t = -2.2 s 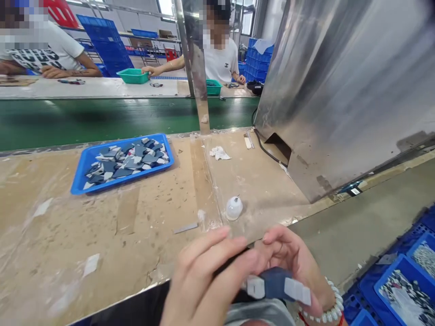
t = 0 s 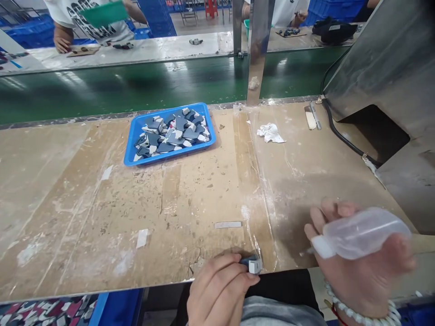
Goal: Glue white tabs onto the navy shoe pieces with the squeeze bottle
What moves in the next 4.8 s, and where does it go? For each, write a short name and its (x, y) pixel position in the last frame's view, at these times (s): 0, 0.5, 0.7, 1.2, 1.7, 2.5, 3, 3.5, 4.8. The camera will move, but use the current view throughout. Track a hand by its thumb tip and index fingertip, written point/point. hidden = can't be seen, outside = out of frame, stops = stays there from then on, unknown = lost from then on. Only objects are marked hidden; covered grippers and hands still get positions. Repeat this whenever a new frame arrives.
translucent squeeze bottle: (360, 234) (347, 250) (342, 258) (325, 279) (361, 261) (329, 266) (317, 273) (319, 275) (314, 207)
navy shoe piece with white tabs: (250, 264) (250, 262) (250, 262) (251, 263) (241, 262) (244, 253) (243, 247) (242, 245) (240, 272)
left hand: (243, 270)/(254, 277) (244, 270)/(254, 278) (243, 271)/(253, 278) (245, 270)/(252, 278) (233, 281)/(243, 278) (240, 262)/(245, 261) (236, 249)/(241, 257) (235, 244)/(240, 257) (222, 279)/(237, 263)

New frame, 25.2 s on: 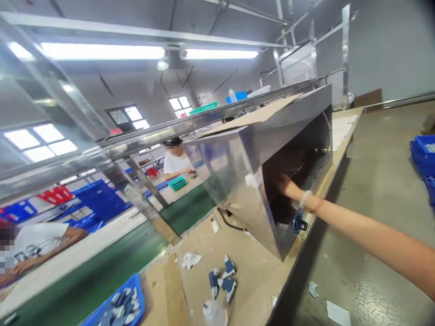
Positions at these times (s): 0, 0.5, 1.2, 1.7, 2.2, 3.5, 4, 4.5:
translucent squeeze bottle: (214, 314) (214, 314) (214, 314) (214, 314) (214, 314) outside outside outside
navy shoe piece with white tabs: (214, 283) (222, 273) outside outside outside outside outside outside

